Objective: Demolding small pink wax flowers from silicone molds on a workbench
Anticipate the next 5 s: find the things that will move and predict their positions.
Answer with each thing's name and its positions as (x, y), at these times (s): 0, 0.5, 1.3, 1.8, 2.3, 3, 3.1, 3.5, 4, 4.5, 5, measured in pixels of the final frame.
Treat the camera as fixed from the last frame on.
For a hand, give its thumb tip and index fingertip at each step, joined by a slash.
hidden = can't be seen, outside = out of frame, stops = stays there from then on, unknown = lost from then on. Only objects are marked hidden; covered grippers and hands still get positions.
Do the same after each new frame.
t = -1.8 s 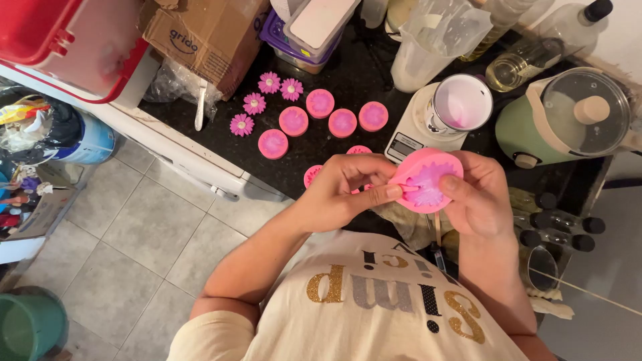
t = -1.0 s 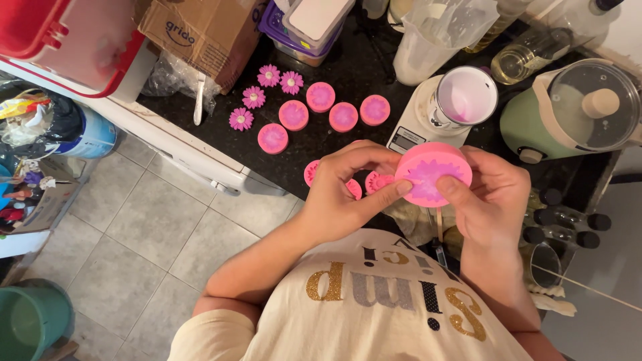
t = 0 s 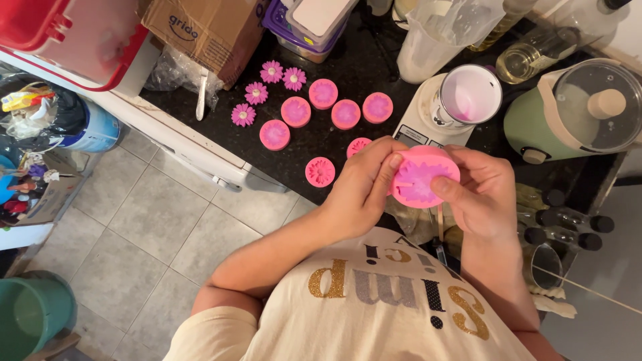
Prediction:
round pink silicone mold: (424, 178) (434, 158) (435, 156) (428, 172) (430, 145) (438, 147) (437, 151) (430, 152) (427, 150) (452, 147) (486, 201)
pink wax flower: (423, 182) (436, 160) (436, 158) (430, 174) (433, 143) (437, 148) (437, 152) (427, 152) (428, 149) (452, 146) (486, 201)
left hand: (396, 153)/(415, 161) (415, 157)/(414, 148) (405, 149)/(409, 150) (400, 144)/(421, 158) (410, 140)/(410, 140) (406, 140)/(410, 143) (414, 142)/(416, 143) (392, 137)/(411, 142) (408, 130)/(413, 135) (436, 125)/(438, 128) (407, 202)/(434, 198)
right hand: (425, 183)/(431, 165) (417, 163)/(429, 139) (419, 154)/(431, 138) (418, 182)/(431, 148) (413, 158)/(433, 127) (429, 151)/(439, 122) (425, 157)/(438, 125) (426, 156)/(428, 124) (411, 164)/(429, 136) (437, 157)/(457, 146) (478, 207)/(494, 197)

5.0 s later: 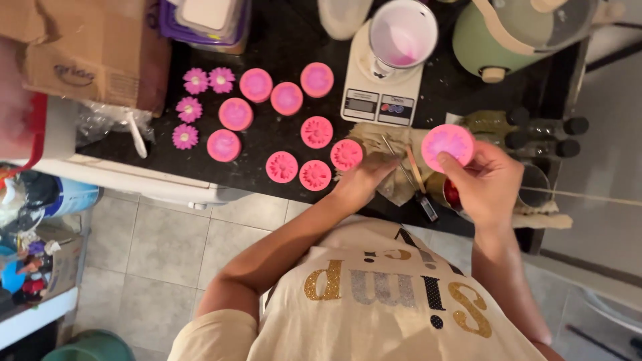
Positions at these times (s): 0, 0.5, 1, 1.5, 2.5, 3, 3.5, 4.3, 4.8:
round pink silicone mold: (447, 148) (434, 162) (380, 171) (405, 150) (410, 148) (384, 162) (388, 168) (424, 135) (441, 166)
pink wax flower: (447, 148) (434, 162) (420, 157) (405, 151) (413, 163) hidden hidden hidden hidden
left hand: (377, 170)/(400, 159) (387, 178)/(379, 177) (367, 194)/(365, 179) (365, 193)/(365, 187) (355, 176)/(352, 143) (367, 180)/(375, 131) (389, 170)/(381, 123) (364, 177)/(375, 140) (372, 170)/(370, 155)
right hand: (441, 157)/(454, 141) (427, 170)/(440, 155) (379, 181)/(390, 170) (402, 154)/(402, 144) (421, 152)/(408, 153) (380, 167)/(392, 159) (397, 185)/(400, 167) (451, 150)/(409, 142) (465, 191)/(426, 182)

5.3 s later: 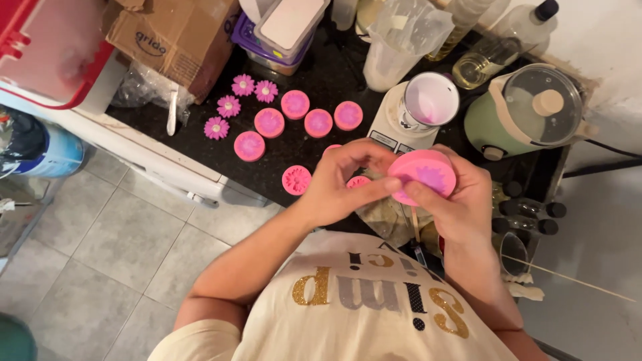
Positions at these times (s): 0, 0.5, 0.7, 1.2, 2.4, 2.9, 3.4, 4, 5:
round pink silicone mold: (422, 178) (419, 192) (418, 167) (407, 177) (400, 161) (406, 175) (401, 153) (398, 149) (438, 178)
pink wax flower: (424, 180) (420, 193) (420, 169) (407, 180) (400, 161) (404, 178) (403, 154) (397, 150) (441, 182)
left hand: (404, 187)/(400, 168) (396, 172)/(406, 192) (391, 163)/(407, 163) (384, 159)/(395, 169) (373, 149)/(381, 153) (383, 153)/(395, 161) (375, 151)/(384, 149) (371, 143)/(379, 146) (421, 217)/(410, 216)
right hand: (403, 186)/(414, 166) (407, 210)/(420, 171) (407, 170)/(416, 143) (403, 190)/(418, 153) (403, 165)/(399, 143) (409, 180)/(409, 160) (397, 162)/(402, 139) (408, 151)/(401, 133) (452, 189)/(445, 172)

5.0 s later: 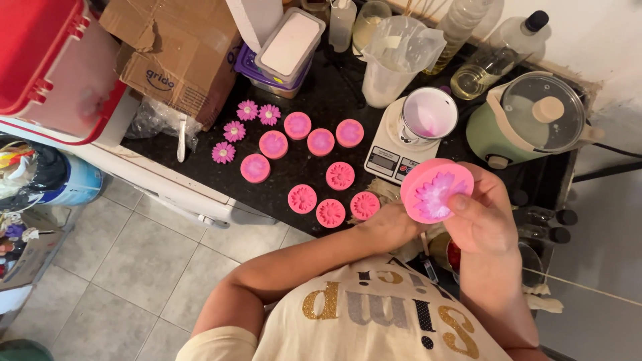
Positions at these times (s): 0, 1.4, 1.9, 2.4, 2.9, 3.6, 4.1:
round pink silicone mold: (436, 191) (434, 210) (477, 215) (455, 233) (428, 183) (389, 148) (395, 174)
pink wax flower: (439, 195) (427, 217) (473, 222) (452, 239) (429, 188) (390, 150) (396, 173)
left hand: (428, 228)/(417, 228) (405, 195)/(411, 192) (410, 219)/(397, 220) (406, 255)/(405, 254) (374, 165)/(396, 176) (370, 153)/(369, 144) (375, 151)/(389, 156)
right hand: (451, 201)/(442, 185) (425, 221)/(448, 206) (477, 231)/(492, 204) (455, 247)/(468, 224) (435, 183)/(435, 168) (395, 158)/(391, 136) (391, 196)/(401, 147)

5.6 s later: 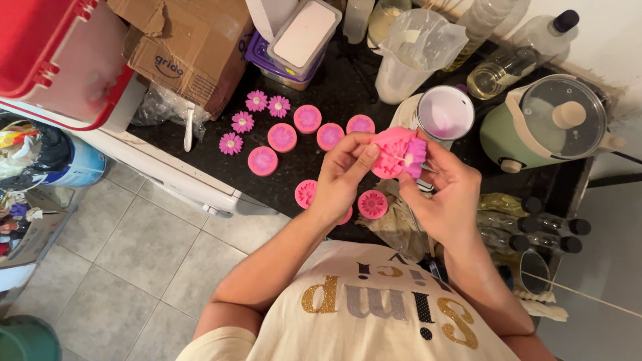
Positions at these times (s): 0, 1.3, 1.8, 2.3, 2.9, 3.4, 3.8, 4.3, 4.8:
round pink silicone mold: (393, 153) (302, 206) (314, 208) (284, 226) (279, 219) (362, 186) (379, 181) (306, 155) (314, 160)
pink wax flower: (413, 157) (354, 154) (346, 146) (234, 162) stops
left hand: (374, 149)/(385, 143) (284, 202)/(292, 203) (298, 205)/(302, 205) (272, 227)/(274, 225) (267, 221)/(268, 218) (351, 191)/(348, 177) (283, 181)/(282, 179) (303, 208)/(302, 202) (360, 218)/(369, 206)
right hand: (397, 176)/(417, 135) (361, 162)/(349, 136) (351, 145)/(345, 128) (237, 159)/(232, 149) (239, 145)/(237, 135) (366, 186)/(366, 166) (383, 182)/(389, 165) (309, 153)/(312, 142) (424, 153)/(419, 127)

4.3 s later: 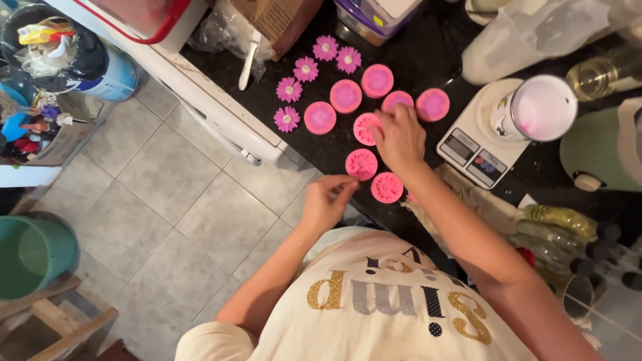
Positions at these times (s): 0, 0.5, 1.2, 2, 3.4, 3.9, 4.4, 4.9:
round pink silicone mold: (397, 103) (397, 103) (427, 109) (503, 194) (506, 202) (514, 197) (531, 227) (516, 213)
left hand: (358, 185)/(359, 179) (414, 209)/(426, 199) (408, 164)/(400, 148) (483, 216)/(471, 198) (487, 219)/(481, 213) (494, 214)/(491, 204) (514, 256)/(527, 223) (511, 215)/(497, 204)
right hand: (372, 126)/(378, 115) (519, 160)/(519, 130) (414, 113)/(429, 97) (484, 192)/(502, 182) (495, 196)/(508, 185) (509, 190)/(518, 181) (523, 238)/(528, 207) (502, 217)/(516, 188)

